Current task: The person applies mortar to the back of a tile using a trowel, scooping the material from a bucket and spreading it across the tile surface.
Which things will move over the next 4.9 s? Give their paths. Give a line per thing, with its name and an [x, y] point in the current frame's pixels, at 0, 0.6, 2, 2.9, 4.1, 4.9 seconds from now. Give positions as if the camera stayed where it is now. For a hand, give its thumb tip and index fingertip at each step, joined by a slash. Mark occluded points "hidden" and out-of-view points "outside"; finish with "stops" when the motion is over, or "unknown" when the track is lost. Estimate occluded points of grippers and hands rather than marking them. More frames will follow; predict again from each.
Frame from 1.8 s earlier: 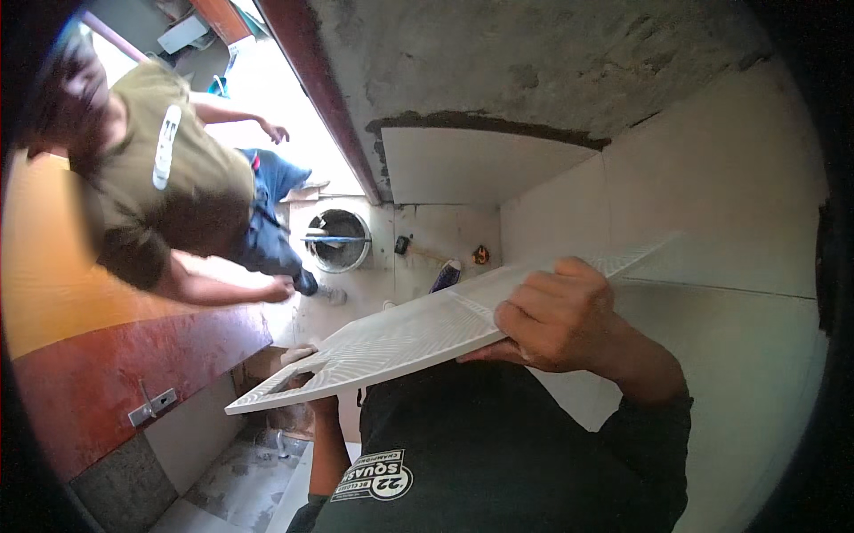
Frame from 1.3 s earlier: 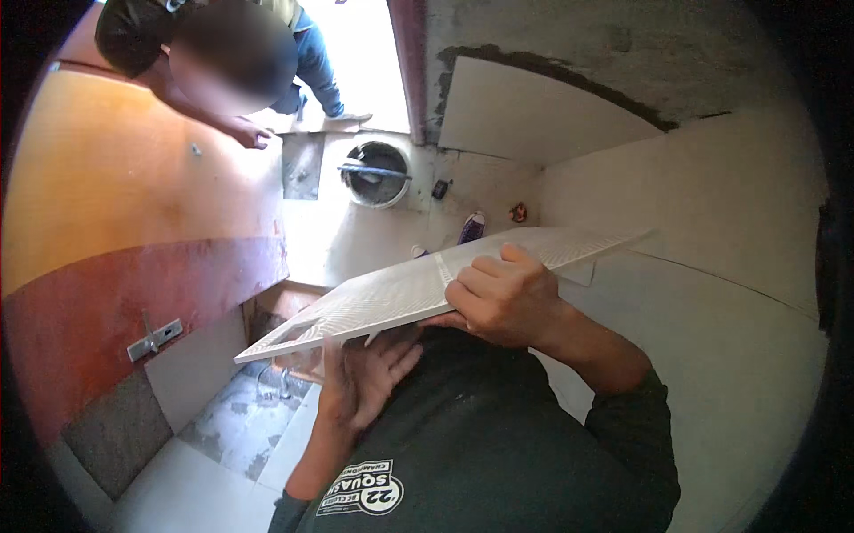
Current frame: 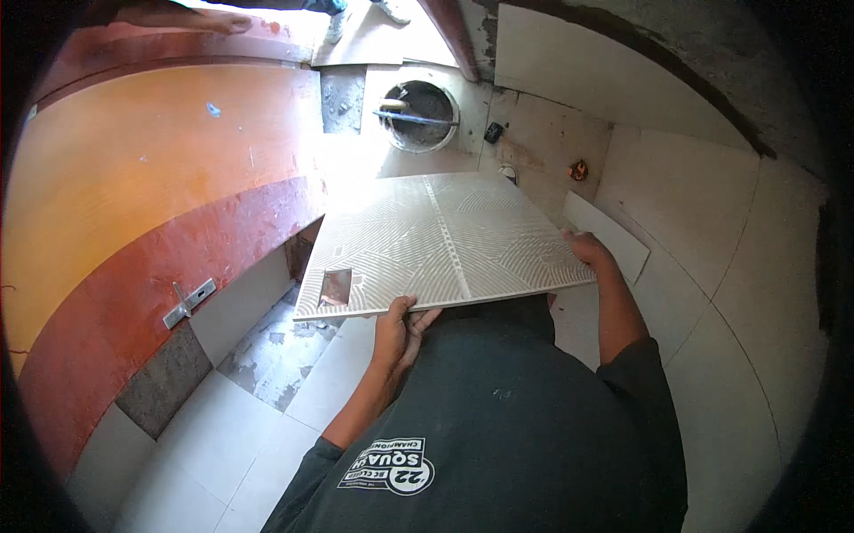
large square tile with ribbed back: [443, 233] [432, 248] [447, 253] [414, 245] [368, 216] [378, 205]
left hand: [412, 297]/[417, 290] [409, 309]/[420, 304] [410, 306]/[420, 296] [400, 305]/[408, 297] [383, 266]/[385, 260] [402, 258]/[406, 255]
right hand: [563, 229]/[583, 234] [557, 239]/[572, 242] [556, 231]/[562, 236] [511, 212]/[538, 210] [404, 156]/[424, 141] [409, 152]/[426, 133]

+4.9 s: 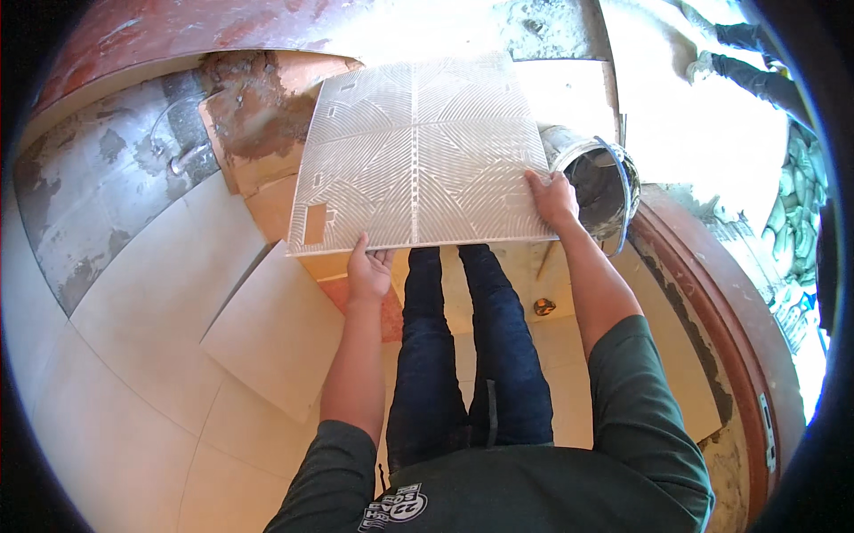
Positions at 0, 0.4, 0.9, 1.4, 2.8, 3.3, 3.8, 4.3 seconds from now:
large square tile with ribbed back: [415, 147] [420, 148] [416, 165] [419, 166] [390, 134] [403, 138] stops
left hand: [363, 234]/[368, 228] [370, 242]/[378, 237] [367, 246]/[375, 242] [384, 238]/[389, 234] [368, 217]/[374, 213] [382, 215]/[383, 216] [394, 223]/[386, 217] [390, 231]/[388, 223]
right hand: [527, 173]/[554, 178] [528, 178]/[551, 180] [515, 203]/[532, 199] [606, 249]/[619, 237] [601, 201]/[607, 201] [598, 186]/[601, 181] [614, 191]/[619, 193] [592, 187]/[598, 188]

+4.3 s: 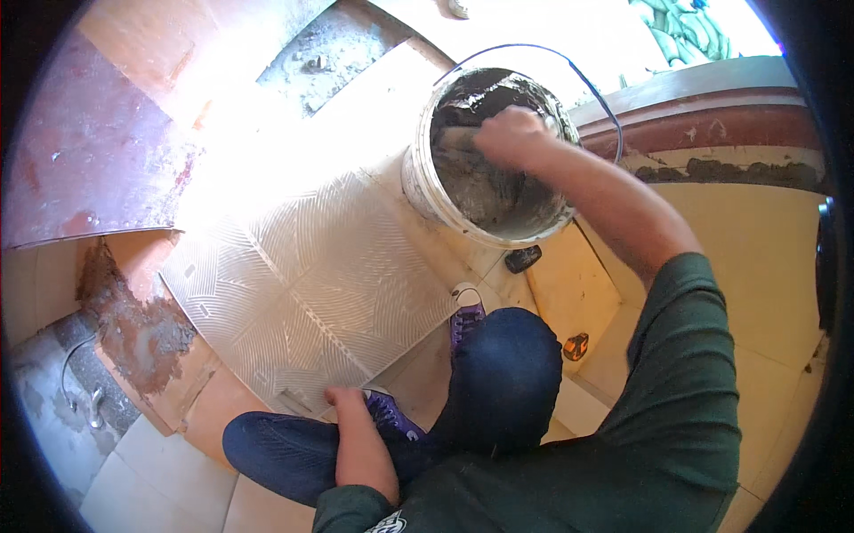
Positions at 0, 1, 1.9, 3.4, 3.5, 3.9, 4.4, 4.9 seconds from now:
pointed trowel with wooden handle: [470, 137] [489, 121] [473, 172] [306, 318] [298, 312] [405, 252] [526, 104] [496, 149]
left hand: [353, 395]/[346, 388] [320, 398]/[335, 401] [423, 236]/[413, 204] [105, 336]/[93, 323] [105, 334]/[92, 321] [129, 284]/[125, 272] [436, 249]/[396, 191] [456, 238]/[398, 176]
right hand: [495, 155]/[502, 150] [506, 143]/[507, 145] [470, 184]/[492, 195] [357, 326]/[370, 305] [357, 327]/[370, 306] [499, 296]/[512, 277] [554, 141]/[557, 135] [525, 168]/[523, 167]

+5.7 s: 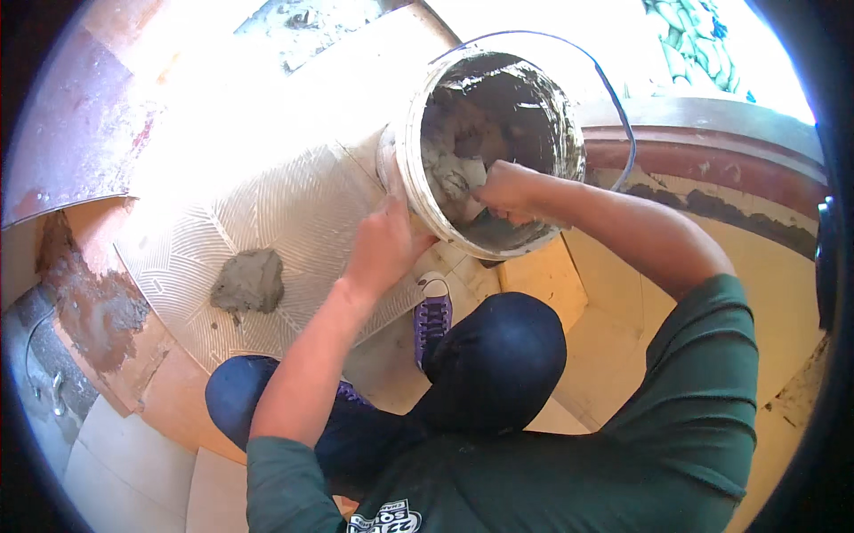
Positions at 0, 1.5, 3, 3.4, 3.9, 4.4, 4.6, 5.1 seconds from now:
white mortar bucket with blue handle: [486, 152] [481, 135] [491, 145] [491, 145] [491, 145] [476, 147] [484, 148] [506, 169]
pointed trowel with wooden handle: [472, 180] [473, 169] [270, 256] [312, 218] [543, 216] [512, 211] [525, 214] [532, 226]
left hand: [432, 234]/[394, 170] [430, 201]/[404, 153] [43, 294]/[41, 262] [53, 265]/[48, 243] [299, 61]/[300, 56] [510, 39]/[475, 43] [512, 41]/[481, 50] [537, 69]/[501, 78]
right hand: [482, 197]/[505, 212] [474, 160]/[479, 185] [318, 282]/[336, 267] [386, 303]/[406, 295] [544, 316]/[549, 294] [520, 302]/[523, 291] [526, 301]/[529, 291] [551, 285]/[558, 283]

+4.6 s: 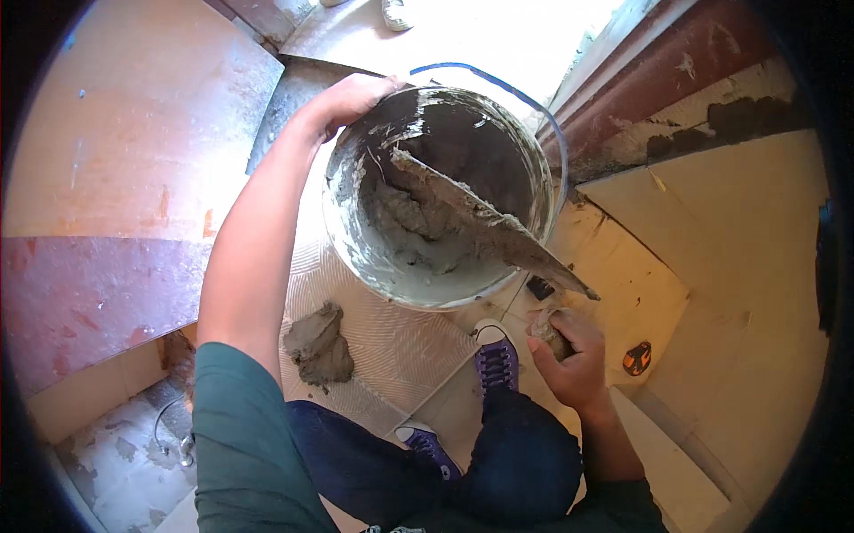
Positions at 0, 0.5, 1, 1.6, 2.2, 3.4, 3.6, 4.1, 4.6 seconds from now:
white mortar bucket with blue handle: [440, 196] [446, 215] [462, 203] [469, 204] [469, 231] [474, 231] [471, 221] [481, 243] [472, 258]
pointed trowel with wooden handle: [510, 244] [523, 253] [573, 260] [533, 216] [548, 267] [579, 251] [573, 232] hidden hidden
left hand: [401, 78]/[399, 100] [403, 105]/[399, 129] [485, 107]/[463, 137] [481, 103]/[467, 125] [501, 140]/[481, 152] [546, 144]/[521, 147] [559, 154]/[533, 159] [578, 187]/[551, 190] [522, 183]/[501, 181]
right hand: [535, 340]/[543, 326] [558, 316]/[575, 307] [525, 232]/[529, 232] [550, 286]/[561, 283] [499, 260]/[510, 274] [508, 250]/[507, 238] [573, 272]/[577, 264] [532, 225]/[524, 201] [517, 259]/[503, 232]

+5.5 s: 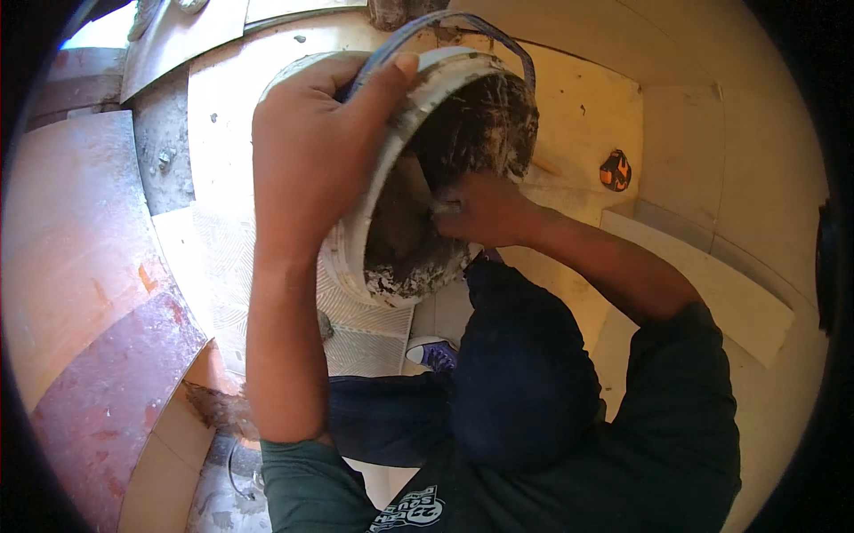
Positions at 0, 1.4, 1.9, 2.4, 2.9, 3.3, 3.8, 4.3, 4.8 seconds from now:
white mortar bucket with blue handle: [403, 173] [270, 142] [287, 124] [287, 124] [287, 124] [283, 134] [373, 133] [402, 152] [406, 161]
pointed trowel with wooden handle: [420, 200] [334, 78] [269, 287] [265, 317] [252, 190] [387, 172] [411, 75] [436, 92] [487, 84]
left hand: [410, 62]/[383, 79] [189, 71]/[217, 68] [93, 335]/[94, 320] [71, 363]/[72, 347] [147, 246]/[157, 229] [172, 159]/[190, 138] [243, 77]/[292, 67] [376, 82]/[384, 69] [382, 107]/[392, 73]
right hand: [445, 223]/[451, 209] [442, 130]/[464, 146] [370, 325]/[344, 289] [318, 315]/[307, 303] [391, 283]/[376, 241] [498, 180]/[490, 119] [517, 115]/[506, 87] [464, 137]/[464, 132] [516, 170]/[513, 161]

